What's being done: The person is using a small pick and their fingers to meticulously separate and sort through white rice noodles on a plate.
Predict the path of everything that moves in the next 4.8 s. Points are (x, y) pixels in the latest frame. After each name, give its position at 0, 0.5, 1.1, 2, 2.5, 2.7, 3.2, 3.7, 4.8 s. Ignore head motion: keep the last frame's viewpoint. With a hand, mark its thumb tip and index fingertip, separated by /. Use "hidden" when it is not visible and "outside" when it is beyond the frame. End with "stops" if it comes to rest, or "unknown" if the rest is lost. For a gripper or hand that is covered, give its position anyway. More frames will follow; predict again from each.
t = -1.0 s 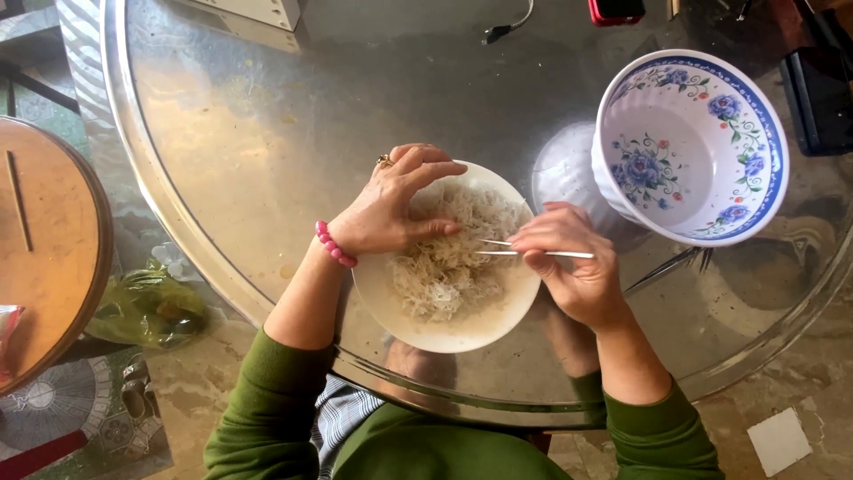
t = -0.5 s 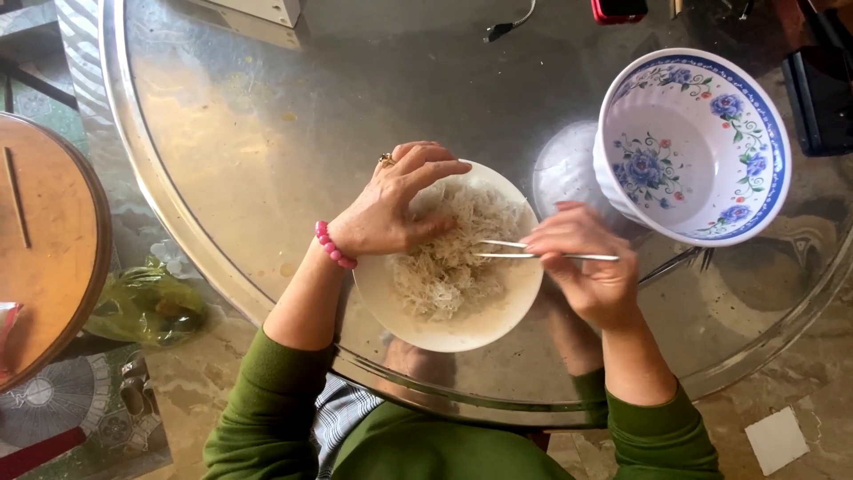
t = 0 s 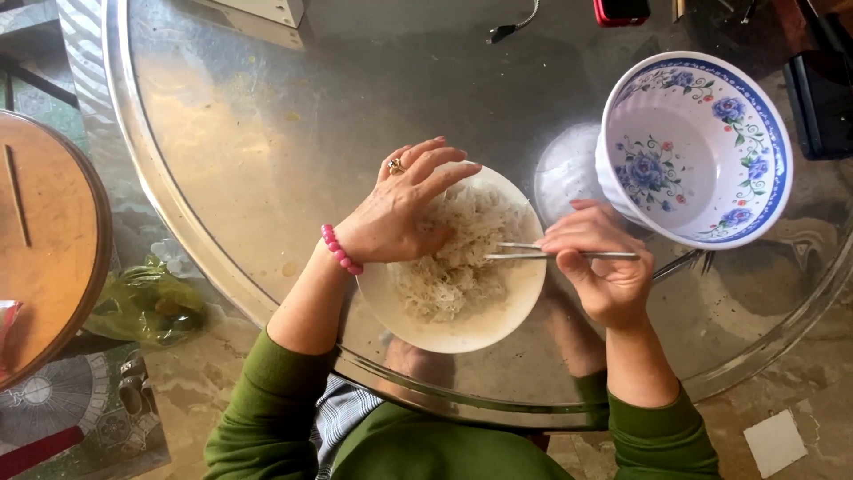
metal tweezers: (562, 253) (566, 249) (548, 252) (555, 247) (531, 263) (521, 270) (540, 247) (538, 247) (534, 266)
left hand: (450, 239)/(475, 173) (442, 228)/(471, 167) (461, 240)/(475, 172) (446, 225)/(470, 165) (441, 229)/(465, 165) (441, 226)/(462, 162) (449, 245)/(467, 164) (446, 218)/(459, 152) (390, 154)/(393, 155)
right hand: (550, 256)/(544, 253) (552, 252)/(547, 247) (533, 260)/(526, 250) (535, 253)/(531, 245) (519, 274)/(513, 265) (499, 275)/(493, 263) (525, 255)/(520, 243) (522, 252)/(517, 241) (518, 269)/(513, 263)

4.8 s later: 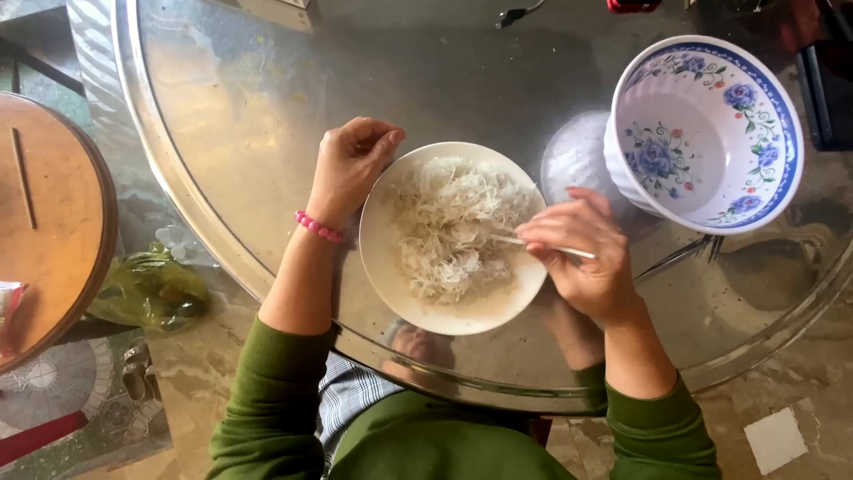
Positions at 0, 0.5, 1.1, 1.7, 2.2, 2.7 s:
metal tweezers: (541, 245) (536, 253) (539, 245) (559, 229) (610, 218) (551, 232)
left hand: (398, 135)/(401, 136) (403, 144)/(405, 141) (405, 155)/(412, 148) (402, 161)/(411, 154) stops
right hand: (526, 248)/(520, 243) (512, 255)/(507, 247) (523, 248)/(518, 241) (546, 229)/(539, 230) (595, 212)/(590, 214) (534, 229)/(527, 230)

